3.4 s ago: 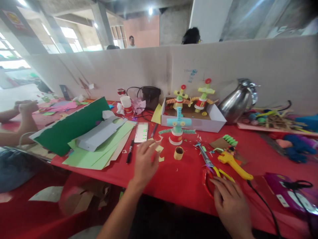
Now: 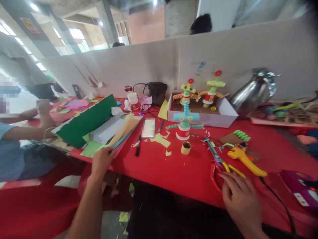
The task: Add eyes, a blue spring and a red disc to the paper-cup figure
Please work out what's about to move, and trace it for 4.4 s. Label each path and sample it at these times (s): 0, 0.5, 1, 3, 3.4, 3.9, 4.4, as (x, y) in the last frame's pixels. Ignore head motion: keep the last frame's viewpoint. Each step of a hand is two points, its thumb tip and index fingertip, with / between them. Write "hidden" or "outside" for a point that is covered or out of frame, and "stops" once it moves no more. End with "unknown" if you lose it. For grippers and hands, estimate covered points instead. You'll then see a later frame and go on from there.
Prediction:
beige paper sheet: (124, 131) (113, 130) (119, 133) (169, 129) (169, 129) (169, 129) (126, 128)
stack of light green paper sheets: (103, 141) (97, 141) (101, 142) (143, 122) (143, 122) (143, 122) (106, 139)
light blue paper sheet: (124, 139) (120, 133) (118, 142) hidden hidden hidden (123, 142)
left hand: (114, 152)/(114, 154) (108, 150)/(108, 153) (109, 150)/(110, 151) unknown

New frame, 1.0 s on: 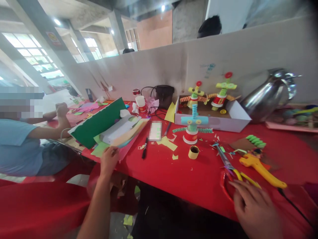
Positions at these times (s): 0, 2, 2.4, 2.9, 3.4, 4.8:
beige paper sheet: (129, 134) (179, 132) (179, 132) (179, 132) (137, 131) (123, 130)
stack of light green paper sheets: (112, 142) (151, 124) (151, 124) (151, 124) (116, 140) (107, 143)

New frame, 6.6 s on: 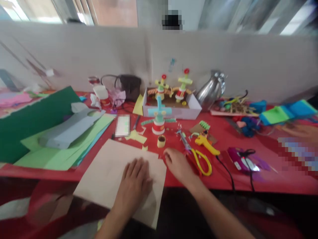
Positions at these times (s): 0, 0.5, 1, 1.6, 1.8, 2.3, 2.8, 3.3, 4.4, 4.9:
short yellow paper tube: (161, 142) (161, 142) (161, 142) (161, 141) (167, 141) (163, 155) (159, 156) (160, 157) (158, 159) (158, 159)
beige paper sheet: (122, 179) (123, 179) (126, 177) (130, 169) stops
left hand: (146, 179)/(147, 164) (149, 178)/(148, 162) (151, 170)/(148, 157) (154, 174)/(151, 160) (157, 169)/(152, 155) (154, 163)/(151, 148) (158, 160)/(162, 156) (155, 161)/(162, 151) unknown
right hand: (167, 159)/(162, 159) (165, 170)/(163, 158) (190, 168)/(186, 164) (163, 143)/(162, 134) (165, 146)/(164, 138) (196, 152)/(194, 145) (194, 139)/(191, 143) (172, 160)/(165, 152) unknown

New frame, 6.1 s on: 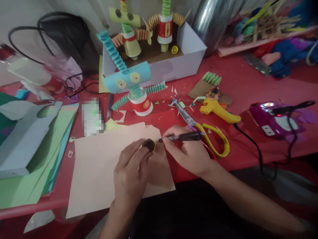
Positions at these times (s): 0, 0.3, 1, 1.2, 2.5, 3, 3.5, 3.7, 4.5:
short yellow paper tube: (150, 146) (150, 146) (152, 145) (152, 145) (151, 143) (151, 143) (151, 144) (151, 144) (94, 142)
black pen: (182, 137) (178, 140) (184, 174) (198, 126) (176, 143) (170, 189) (159, 189) (167, 186) (203, 153)
left hand: (147, 153)/(151, 148) (149, 154)/(153, 147) (148, 155)/(154, 147) (148, 154)/(154, 149) (146, 152)/(153, 148) (146, 153)/(153, 149) (146, 152)/(153, 149) (147, 152)/(153, 148) (88, 154)/(81, 147)
right hand: (165, 139)/(165, 142) (163, 142)/(163, 143) (166, 162)/(163, 162) (171, 131)/(170, 132) (165, 144)/(165, 146) (163, 173)/(158, 168) (155, 169)/(151, 166) (161, 170)/(157, 169) (183, 151)/(181, 150)

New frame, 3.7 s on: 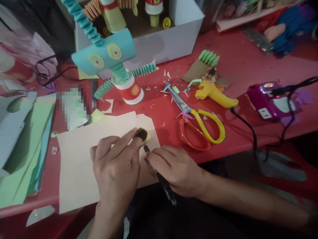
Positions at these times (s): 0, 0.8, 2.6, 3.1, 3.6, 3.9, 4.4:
short yellow paper tube: (143, 135) (73, 137) (36, 126) stops
black pen: (160, 177) (197, 142) (167, 112) stops
red paper disc: hidden hidden hidden hidden hidden (71, 143) (140, 136)
left hand: (137, 144)/(144, 140) (63, 151)/(51, 143) unknown
right hand: (153, 161)/(149, 161) (175, 141)/(173, 139) unknown

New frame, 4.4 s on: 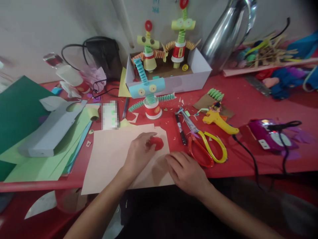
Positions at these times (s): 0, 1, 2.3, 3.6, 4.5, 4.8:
red paper disc: (157, 143) (158, 145) (131, 149) hidden hidden hidden
yellow glue gun: (219, 122) (219, 122) (219, 122) (216, 116) (288, 113) (272, 114)
left hand: (151, 144)/(156, 134) (153, 162)/(158, 147) (127, 148)/(125, 142) unknown
right hand: (170, 165)/(165, 158) (170, 165)/(166, 159) (184, 161)/(176, 156) (225, 126)/(220, 119) (273, 130)/(264, 122) (263, 132)/(258, 123)

